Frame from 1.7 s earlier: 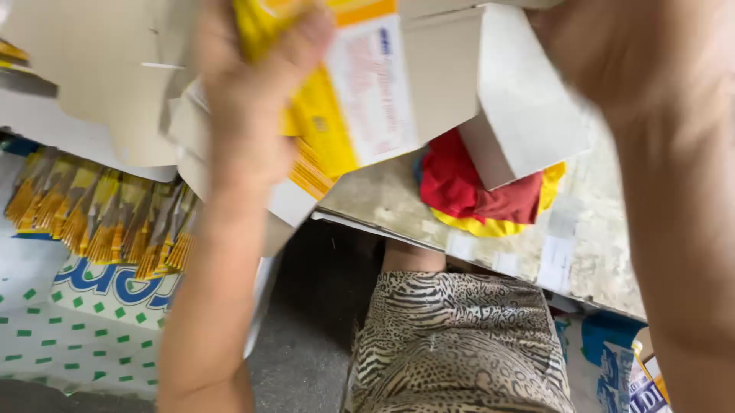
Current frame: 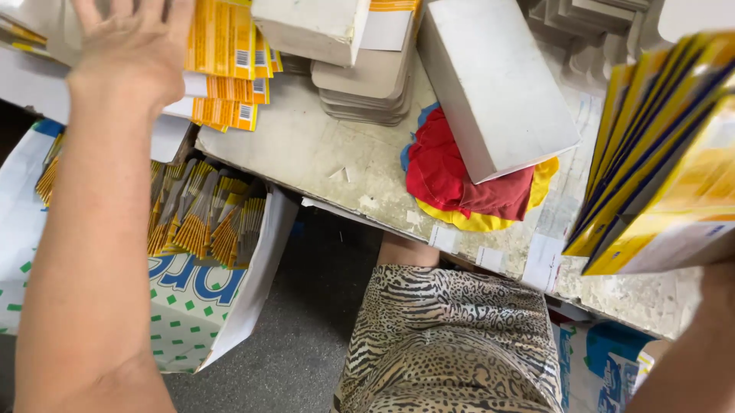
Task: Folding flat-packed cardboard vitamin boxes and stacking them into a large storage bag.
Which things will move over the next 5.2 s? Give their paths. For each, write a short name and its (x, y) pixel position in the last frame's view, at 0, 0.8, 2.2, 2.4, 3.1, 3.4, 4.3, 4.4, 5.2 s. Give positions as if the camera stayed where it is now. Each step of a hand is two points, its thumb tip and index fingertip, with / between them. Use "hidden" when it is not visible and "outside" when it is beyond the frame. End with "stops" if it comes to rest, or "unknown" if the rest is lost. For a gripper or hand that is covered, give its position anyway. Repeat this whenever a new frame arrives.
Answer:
stack of flat yellow vitamin boxes: (657, 166) (661, 229) (664, 207) (673, 208) (633, 232) (623, 234) (614, 245) (616, 229) (588, 225)
left hand: (155, 53)/outside (596, 240)/(611, 206) (607, 230)/(601, 159) (615, 233)/(621, 154) (601, 240)/(582, 172) (573, 216)/(563, 173) (574, 218)/(575, 169) (578, 221)/(580, 157) (541, 228)/(530, 185)
right hand: (733, 200)/outside (665, 274)/outside (685, 259)/outside (692, 258)/outside (665, 268)/outside (648, 260)/outside (638, 257)/outside stops

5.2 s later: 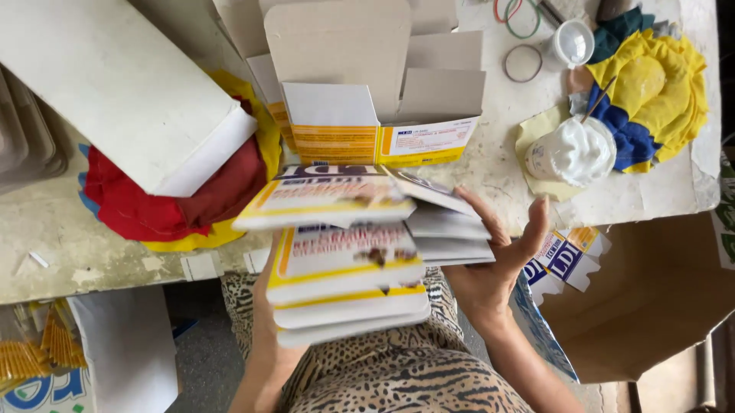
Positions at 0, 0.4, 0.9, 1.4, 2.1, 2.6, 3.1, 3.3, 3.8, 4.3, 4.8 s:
stack of flat yellow vitamin boxes: (362, 247) (368, 236) (375, 208) (369, 155) (477, 262) (304, 327) outside outside outside outside outside
left hand: (316, 272)/(293, 224) (309, 250)/(299, 202) (364, 282)/(320, 218) (356, 208)/(275, 161) (403, 256)/(370, 246) (272, 378)/(208, 334) outside outside outside (88, 358)/outside (55, 361)/(18, 353)
right hand: (428, 241)/(543, 202) (433, 250)/(559, 204) (412, 279)/(553, 215) (404, 78)/outside (494, 242)/(597, 181) (385, 323)/(407, 246) outside outside outside (157, 397)/(76, 378) outside

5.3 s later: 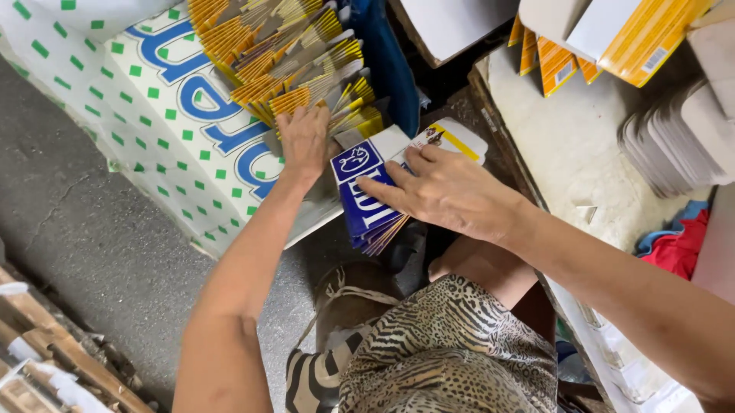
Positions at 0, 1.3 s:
stack of flat yellow vitamin boxes: (390, 184) (390, 150)
left hand: (331, 138)/(328, 119) outside
right hand: (402, 192)/(358, 168) (494, 77)/outside

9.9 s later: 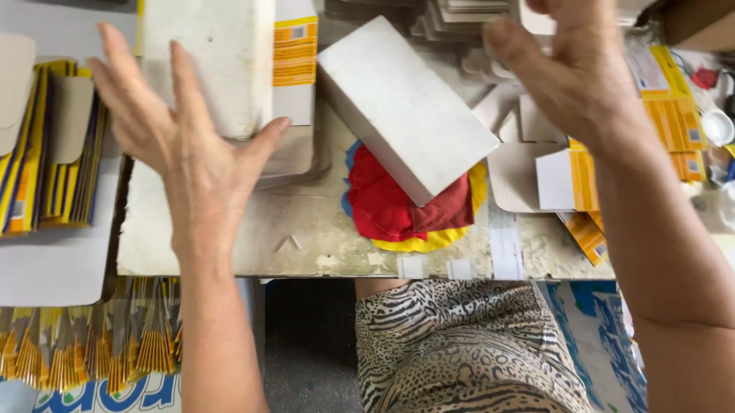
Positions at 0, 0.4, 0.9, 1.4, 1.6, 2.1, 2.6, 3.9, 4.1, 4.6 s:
second stack of flat yellow vitamin boxes: (597, 161) (597, 161) (597, 161) (597, 161) (597, 161) (611, 127) (661, 172) (599, 158) (606, 167) (604, 189)
white rectangular weight block: (207, 60) (182, 39) (199, 32) (196, 24) (203, 52) stops
left hand: (276, 145)/(179, 63) (245, 114)/(162, 43) (282, 96)/(183, 22) (300, 92)/(209, 39) (390, 131)/(360, 79) (531, 172)/(581, 118) outside/(240, 4) (589, 202)/(549, 174) (606, 204)/(569, 183) (618, 233)/(586, 210)
right hand: (491, 34)/outside (554, 99)/outside (530, 136)/(596, 9) (686, 82)/outside (645, 116)/(693, 40) (618, 133)/(707, 45) (617, 110)/outside (580, 111)/(624, 43) (588, 116)/(632, 52) (600, 128)/(636, 71)

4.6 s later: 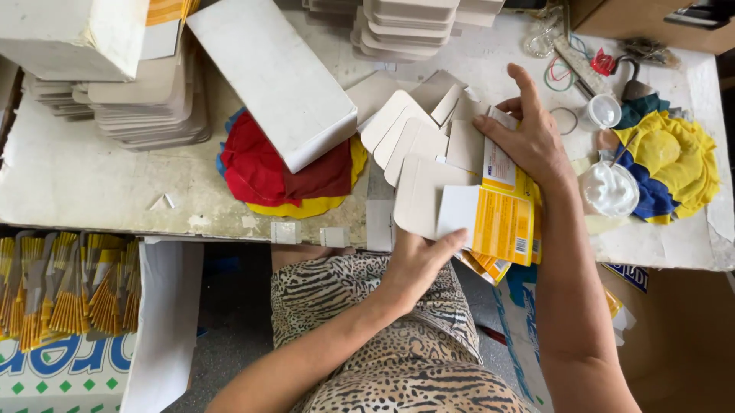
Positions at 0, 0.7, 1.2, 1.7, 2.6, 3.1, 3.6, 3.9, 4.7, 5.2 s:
second stack of flat yellow vitamin boxes: (459, 184) (492, 165) (449, 142) (439, 154) (446, 174) (444, 189) (439, 185) (451, 172) (452, 191) (440, 217)
left hand: (459, 227)/(449, 205) (453, 226)/(458, 203) (425, 167)/(377, 87) (426, 166)/(403, 111) (424, 217)/(395, 150) (412, 236)/(381, 168) (409, 231)/(396, 183) (411, 233)/(401, 190) (411, 231)/(376, 163) (424, 252)/(400, 188)
right hand: (477, 124)/(514, 68) (568, 98)/(606, 54) (540, 136)/(559, 81) (526, 149)/(554, 102) (485, 198)/(561, 119) (483, 222)/(568, 159) (594, 152)/(591, 104) (572, 115)/(546, 79) (557, 156)/(552, 118) (579, 215)/(572, 163)

